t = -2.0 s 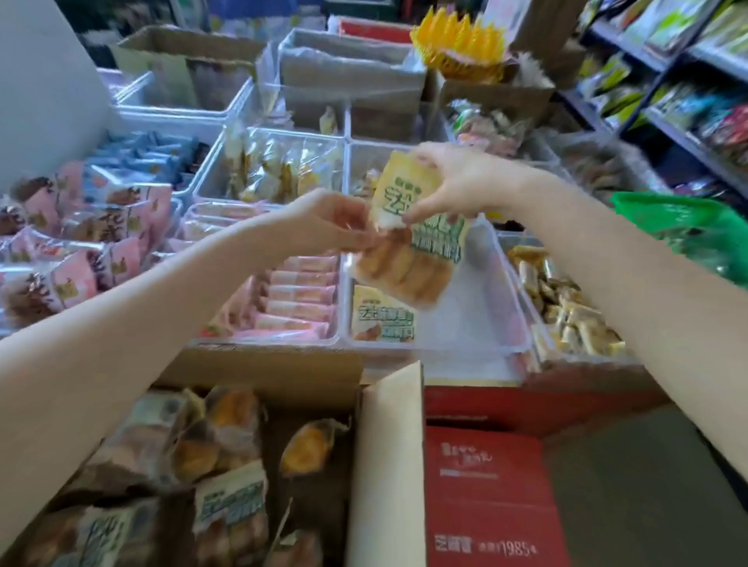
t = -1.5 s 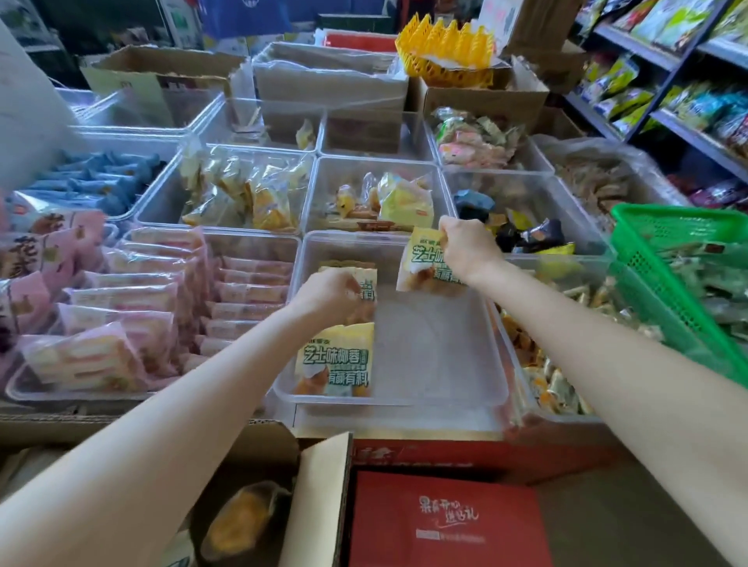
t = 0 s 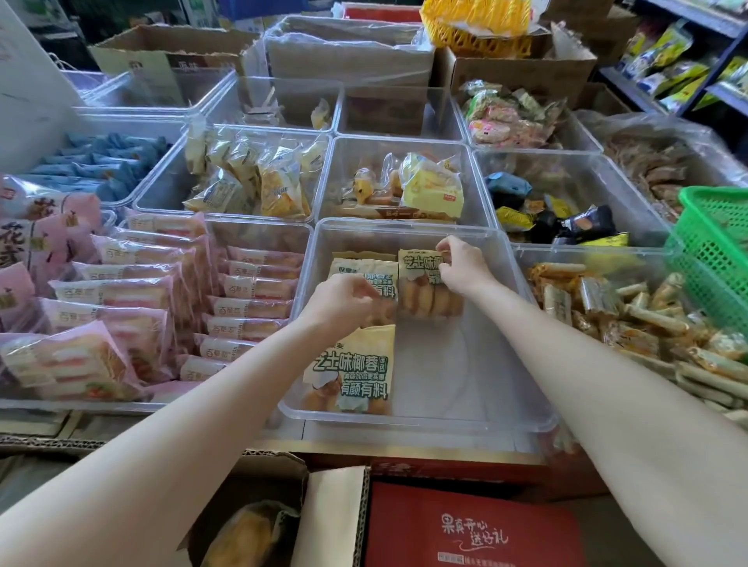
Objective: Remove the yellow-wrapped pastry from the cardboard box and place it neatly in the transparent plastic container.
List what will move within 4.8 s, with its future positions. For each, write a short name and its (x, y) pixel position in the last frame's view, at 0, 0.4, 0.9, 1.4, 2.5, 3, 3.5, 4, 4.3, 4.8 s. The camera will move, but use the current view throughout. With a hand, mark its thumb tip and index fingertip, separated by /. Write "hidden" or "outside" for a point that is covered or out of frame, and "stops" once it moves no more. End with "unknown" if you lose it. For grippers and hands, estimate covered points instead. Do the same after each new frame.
yellow-wrapped pastry pack: (429, 283) (430, 277) (427, 265) stops
yellow-wrapped pastry pack: outside outside outside outside (182, 349) (455, 294) (435, 326) (436, 314) stops
left hand: (369, 294)/(381, 290) (389, 297)/(397, 296) (93, 501)/(122, 519) outside (206, 249)/(226, 252) (351, 298)/(368, 296) (363, 322)/(381, 317) (211, 390)/(236, 409) (25, 566)/(53, 560) outside
right hand: (446, 264)/(439, 248) (457, 277)/(435, 276) (139, 433)/(118, 447) outside (252, 288)/(221, 215) (468, 289)/(493, 282) (455, 317)/(480, 289) (251, 316)/(208, 334) (64, 549)/(73, 559) outside/(178, 540)

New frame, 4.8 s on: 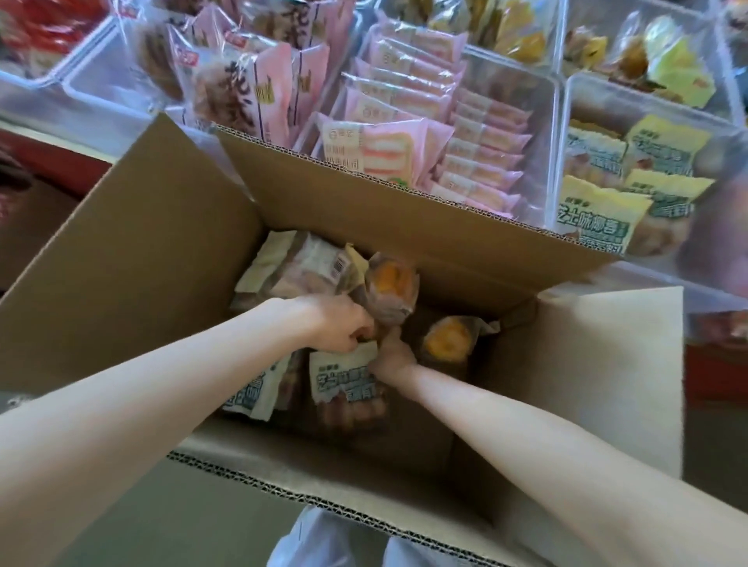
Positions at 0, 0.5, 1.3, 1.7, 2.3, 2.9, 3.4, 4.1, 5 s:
yellow-wrapped pastry pack: (347, 386) (438, 311) outside (649, 246) (670, 231) stops
yellow-wrapped pastry pack: (351, 316) (351, 316) (351, 316) (351, 316) (351, 316) (352, 308) (350, 317) (746, 81) outside
yellow-wrapped pastry pack: (294, 269) (294, 269) hidden hidden hidden (296, 280) (293, 278) (326, 314) (326, 314)
left hand: (357, 338)/(367, 335) (433, 298)/(436, 291) outside (611, 232)/(613, 224) (593, 198)/(587, 221) (288, 277)/(306, 259) (314, 298)/(333, 290) (659, 50)/outside outside
right hand: (362, 360)/(388, 328) (459, 277)/(462, 271) outside (710, 235)/(686, 233) (646, 157)/(615, 162) (336, 299)/(351, 287) (340, 295)/(354, 284) outside outside

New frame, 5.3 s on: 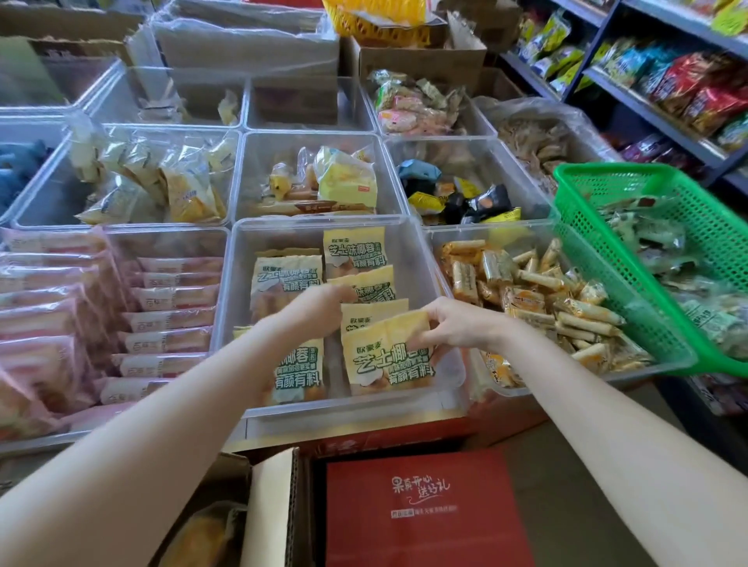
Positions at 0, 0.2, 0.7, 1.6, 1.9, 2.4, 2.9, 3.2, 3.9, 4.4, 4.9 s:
yellow-wrapped pastry pack: (367, 286) (367, 286) (367, 286) (367, 286) (357, 287) stops
yellow-wrapped pastry pack: (388, 353) (386, 351) (384, 357) (369, 372) stops
yellow-wrapped pastry pack: outside outside outside outside outside outside outside outside outside (135, 275) (287, 228)
left hand: (333, 310)/(355, 295) (339, 313)/(361, 275) (347, 293)/(347, 298) (373, 351)/(361, 331) (373, 321)/(355, 306) (297, 299)/(308, 290) outside outside outside (86, 195)/(131, 178) (156, 280)/(184, 270)
right hand: (404, 347)/(406, 349) (404, 339)/(404, 345) (405, 334)/(400, 343) (385, 353)/(393, 342) (371, 290)/(368, 289) (355, 272)/(344, 276) outside outside outside (223, 208)/(233, 237) (310, 208)/(315, 206)

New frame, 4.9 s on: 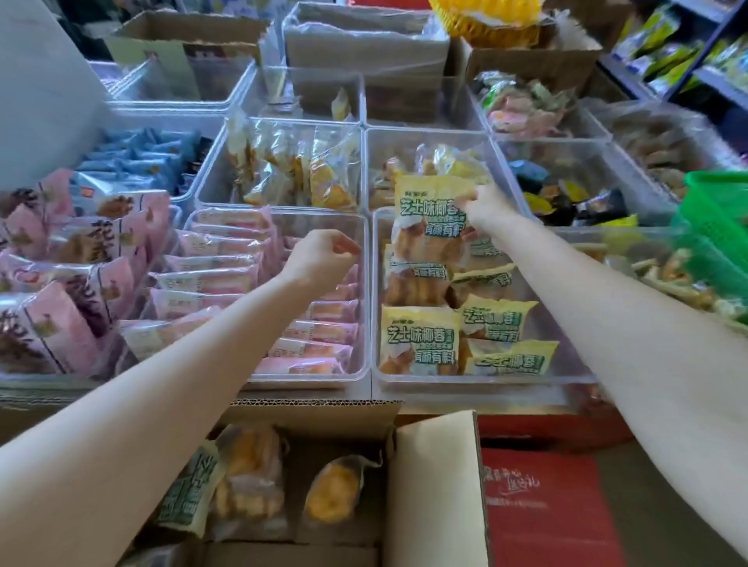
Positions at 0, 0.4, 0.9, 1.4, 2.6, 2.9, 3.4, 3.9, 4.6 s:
yellow-wrapped pastry pack: (432, 219) (420, 235) (408, 230) stops
yellow-wrapped pastry pack: (185, 489) (185, 489) (185, 489) (188, 482) (317, 360) (413, 217) (420, 263) (418, 250) (418, 250)
left hand: (345, 255)/(360, 249) (347, 267)/(363, 261) (297, 396)/(317, 408) (112, 497)/(133, 488) (287, 303)/(273, 322) (391, 167)/(410, 178) (356, 268)/(368, 261) (383, 281)/(401, 288) (66, 547)/(94, 525)
right hand: (458, 202)/(456, 201) (451, 221)/(473, 208) (323, 335)/(305, 333) (186, 522)/(194, 514) (312, 287)/(335, 296) (433, 173)/(431, 182) (454, 243)/(450, 244) (452, 240)/(424, 238) (137, 557)/(150, 558)

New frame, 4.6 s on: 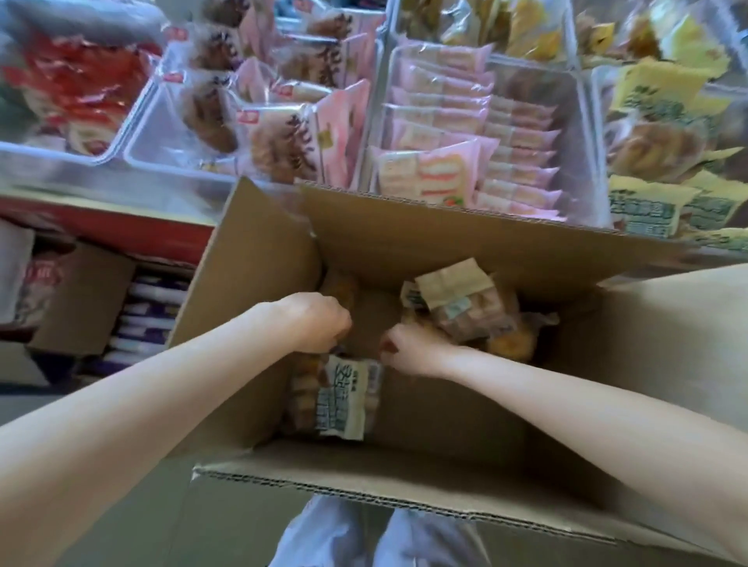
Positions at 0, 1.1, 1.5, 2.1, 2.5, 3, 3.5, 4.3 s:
yellow-wrapped pastry pack: (334, 396) (606, 237) outside (671, 181) (685, 190) stops
yellow-wrapped pastry pack: (467, 300) (467, 300) (467, 300) (467, 300) (467, 300) (467, 300) (459, 299) (658, 226)
left hand: (339, 331)/(343, 324) (597, 184)/(587, 197) outside (645, 173)/(638, 137) (616, 186)/(616, 168) (396, 275)/(401, 289) (394, 285)/(410, 285) (745, 148)/(718, 142)
right hand: (378, 352)/(380, 357) (627, 160)/(659, 157) outside (712, 160)/(714, 169) (731, 172)/outside (456, 284)/(450, 280) (471, 317)/(457, 266) outside

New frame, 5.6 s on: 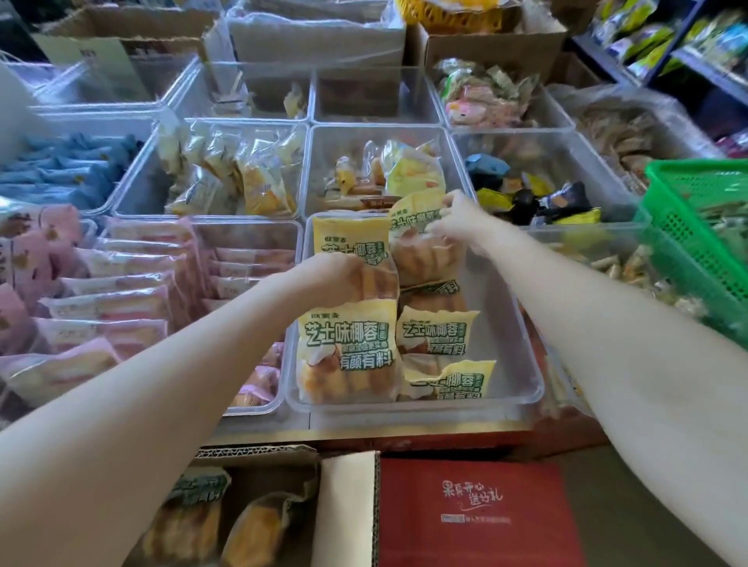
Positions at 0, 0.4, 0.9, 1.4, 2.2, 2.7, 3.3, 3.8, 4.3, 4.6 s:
yellow-wrapped pastry pack: (187, 520) (187, 520) (187, 520) (180, 520) outside outside (515, 229) (428, 275) (374, 305) (294, 351)
left hand: (360, 280)/(361, 264) (337, 261)/(351, 243) outside/(50, 482) (56, 540)/(100, 503) outside/(118, 526) outside (399, 294)/(389, 245) (344, 318)/(368, 280) (321, 340)/(341, 293) (94, 520)/(123, 535)
right hand: (423, 233)/(440, 204) (426, 218)/(418, 200) outside (190, 543)/(188, 488) outside/(141, 553) (64, 476)/(86, 454) (556, 194)/(558, 212) (461, 254)/(462, 259) (373, 281)/(366, 276) (167, 542)/(183, 526)

